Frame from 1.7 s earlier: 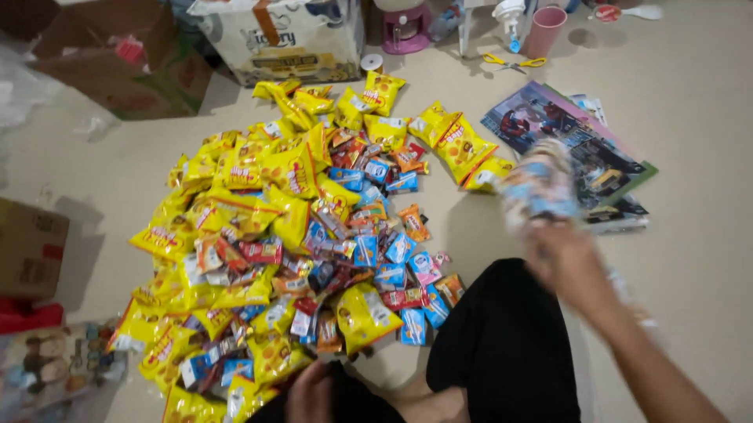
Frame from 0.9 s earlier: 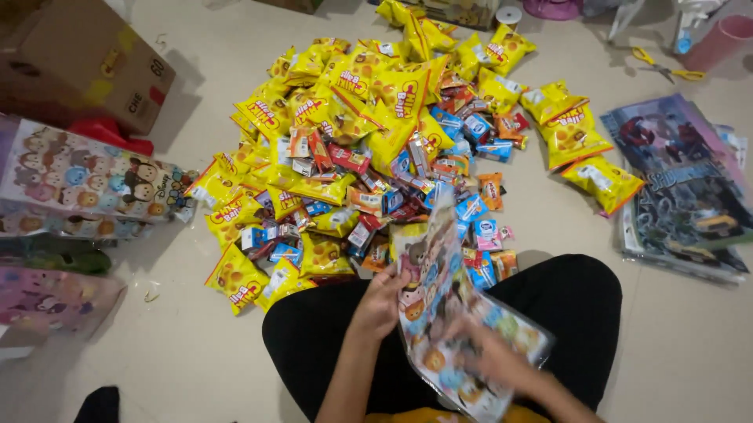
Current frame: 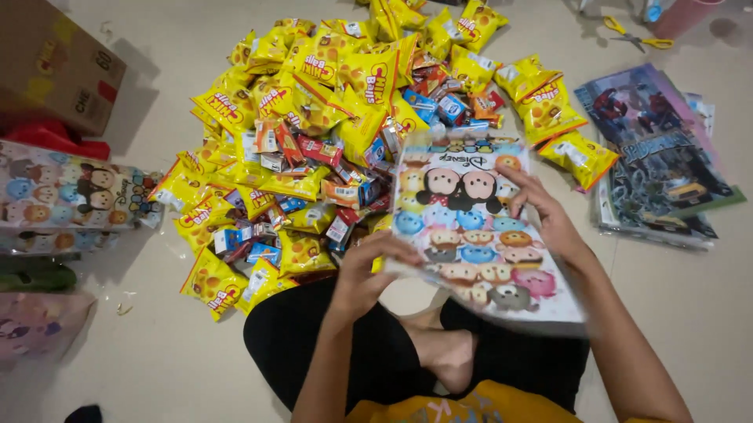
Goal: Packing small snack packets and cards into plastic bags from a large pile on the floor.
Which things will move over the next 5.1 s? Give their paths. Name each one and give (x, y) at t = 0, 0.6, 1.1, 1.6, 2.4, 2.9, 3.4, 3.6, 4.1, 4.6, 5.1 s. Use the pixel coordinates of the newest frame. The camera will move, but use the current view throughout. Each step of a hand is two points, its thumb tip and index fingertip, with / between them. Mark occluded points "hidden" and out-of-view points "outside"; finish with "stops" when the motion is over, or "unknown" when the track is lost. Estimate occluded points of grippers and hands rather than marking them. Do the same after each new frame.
Disney Tsum Tsum plastic bag: (476, 229) (447, 203) (451, 204) (457, 205) (450, 214) (451, 215) (451, 217) (458, 206) (471, 196) (476, 197) (475, 200)
small yellow snack bag: (393, 236) (393, 236) (393, 236) (393, 236) (393, 236) (392, 238) (391, 248) (392, 251) stops
left hand: (397, 274)/(414, 257) (415, 232)/(412, 232) (433, 256)/(418, 225) (427, 245)/(428, 244) (422, 278)/(430, 248) (387, 238)/(374, 235) (389, 243)/(369, 237) (383, 242)/(367, 223) (410, 216)/(404, 206) (372, 218)/(376, 205) (380, 201)/(360, 178)
right hand: (528, 243)/(507, 218) (477, 256)/(482, 233) (473, 255)/(481, 238) (471, 259)/(480, 239) (473, 250)/(470, 241) (483, 252)/(470, 239) (490, 255)/(477, 237) (499, 244)/(491, 224) (503, 238)/(495, 217) (509, 235)/(501, 211) (501, 241)/(491, 219)

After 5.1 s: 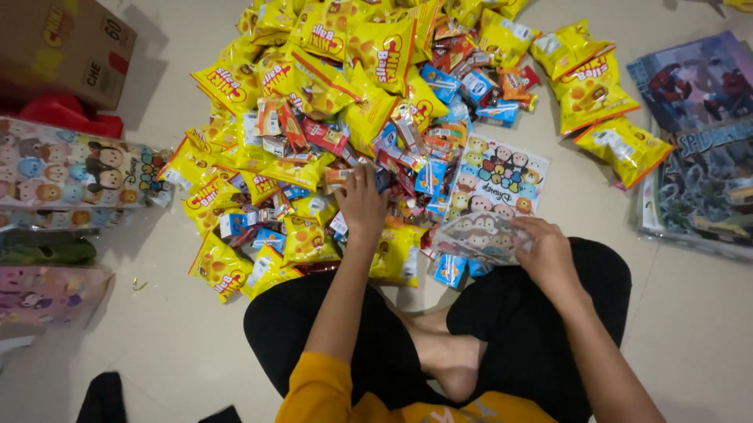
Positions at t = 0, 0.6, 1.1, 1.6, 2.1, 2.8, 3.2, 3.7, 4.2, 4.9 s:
Disney Tsum Tsum plastic bag: (492, 200) (479, 211) (480, 218) (487, 210) (488, 210) (488, 213) (484, 216) (484, 209) (478, 210) (477, 217)
small blue and brown milk carton: (380, 179) (369, 189) (364, 189) (472, 239) (478, 256) (466, 263) (461, 268) (457, 261) (453, 263) (462, 270)
left hand: (387, 194)/(366, 168) (364, 202)/(363, 184) (361, 200)/(350, 187) (458, 257)/(456, 234) (456, 261)/(457, 243) (433, 246)/(438, 242) (430, 260)/(442, 244) (428, 257)/(439, 237) (429, 262)/(437, 234) (429, 279)/(441, 247)
right hand: (517, 248)/(508, 222) (495, 263)/(479, 237) (492, 266)/(478, 240) (489, 269)/(490, 240) (486, 269)/(487, 236) (498, 270)/(491, 238) (496, 275)/(486, 239) (475, 276)/(472, 254) (471, 268)/(473, 256) (494, 266)/(482, 254)

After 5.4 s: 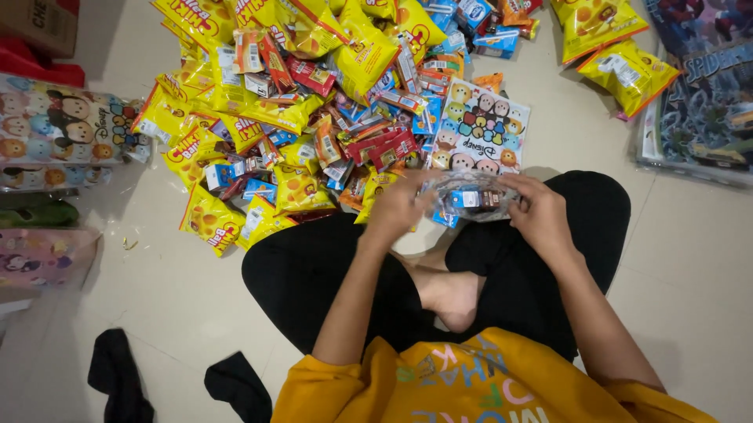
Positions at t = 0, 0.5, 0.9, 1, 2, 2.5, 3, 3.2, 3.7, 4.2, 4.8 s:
red snack packet: (375, 142) (381, 140) (478, 186) (482, 188) (470, 188) (454, 189) (457, 187) (459, 187) hidden hidden (449, 194)
thin orange-brown wafer packet: (365, 128) (365, 128) (365, 128) (365, 128) (365, 128) (365, 128) (375, 126) (376, 124) (472, 186) (471, 191) (454, 189)
left hand: (430, 193)/(433, 171) (390, 166)/(384, 154) (468, 199)/(466, 187) (455, 192)/(459, 191) (443, 188)/(446, 197) (337, 160)/(337, 135) (360, 129)/(363, 125) (361, 134)/(362, 126) (447, 185)/(450, 191) (451, 188)/(455, 194) (284, 197)/(280, 180)
right hand: (516, 201)/(501, 178) (515, 207)/(499, 185) (513, 207)/(502, 178) (514, 209)/(504, 178) (505, 210)/(496, 175) (504, 201)/(496, 180) (506, 200)/(499, 181) (508, 199)/(502, 180) (507, 198)/(501, 177) (503, 200)/(497, 176) (500, 201)/(494, 179)

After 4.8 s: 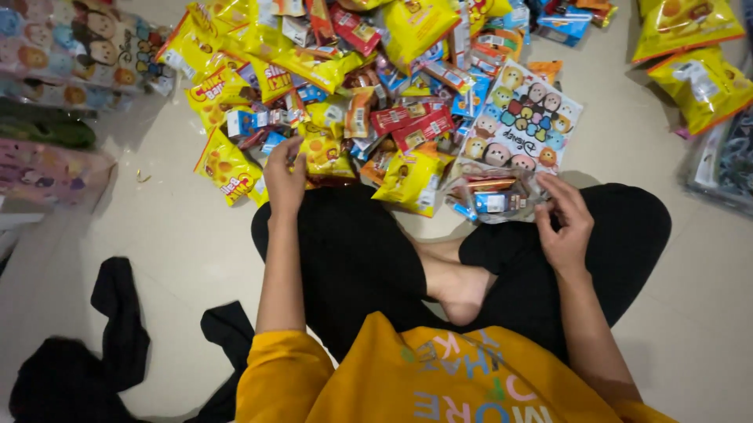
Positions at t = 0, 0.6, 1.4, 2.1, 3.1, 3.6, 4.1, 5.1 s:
Disney Tsum Tsum plastic bag: (513, 141) (513, 144) (520, 143) (527, 137) (540, 136) (536, 134) (535, 140) (527, 133)
orange snack packet: (359, 113) (359, 113) (360, 106) (497, 173) (526, 179) (509, 185) (511, 181) hidden
left hand: (308, 157)/(308, 138) (350, 151)/(365, 147) (361, 151)/(364, 134) (471, 175)/(472, 158) (513, 169)/(514, 172) (493, 179)/(490, 185) (423, 108)/(421, 104) (486, 168)/(486, 162)
right hand: (540, 203)/(539, 178) (539, 206)/(538, 182) (538, 205)/(537, 181) (541, 204)/(541, 177) (550, 203)/(534, 194) stops

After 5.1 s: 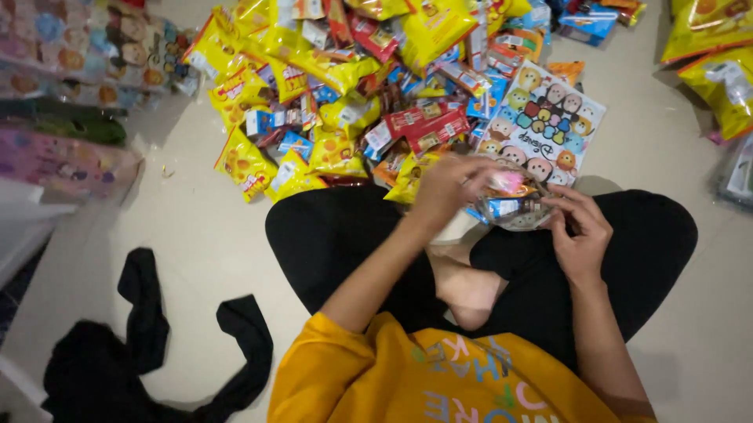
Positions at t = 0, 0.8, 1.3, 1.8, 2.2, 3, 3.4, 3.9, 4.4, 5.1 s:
Disney Tsum Tsum plastic bag: (535, 141) (523, 147) (529, 143) (533, 142) (534, 148) (536, 151) (540, 152) (546, 149) (538, 157) (542, 167)
small pink snack packet: (506, 181) (502, 207) (507, 203) (506, 204) (504, 207) hidden hidden hidden hidden hidden
small brown and orange snack packet: hidden hidden hidden hidden (450, 124) (512, 197) (512, 194) (513, 194) (507, 203) (507, 201)
yellow Chiki Balls bag: (433, 31) (433, 31) (433, 31) (433, 31) (433, 31) (433, 31) (445, 3) (409, 5) (449, 121) (487, 137)
left hand: (493, 175)/(493, 169) (413, 125)/(416, 117) (472, 141)/(468, 127) (478, 133)/(472, 128) (474, 147)/(474, 142) (506, 213)/(506, 209) (467, 53)/(428, 4) (412, 30)/outside (395, 95)/(448, 98) (497, 159)/(474, 127)

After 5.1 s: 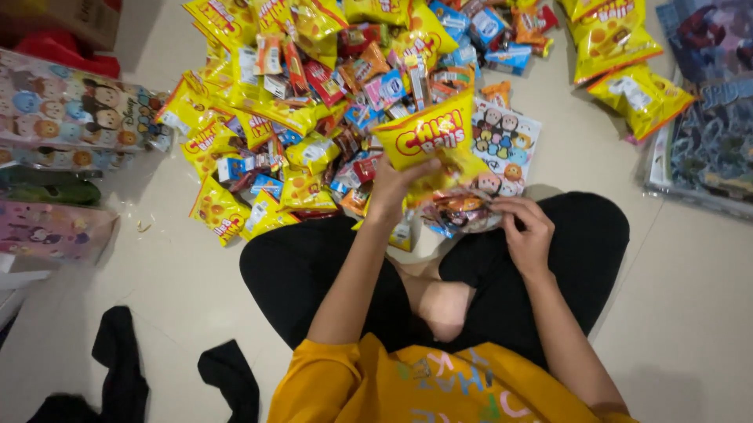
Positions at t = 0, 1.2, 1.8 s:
Disney Tsum Tsum plastic bag: (488, 170) (484, 161) (440, 204)
yellow Chiki Balls bag: (433, 147) (453, 202) (431, 161)
left hand: (444, 165)/(422, 141) (422, 220)/(414, 192) (359, 172)/(362, 182)
right hand: (508, 205)/(494, 204) (510, 197)/(508, 190) (533, 145)/(549, 141)

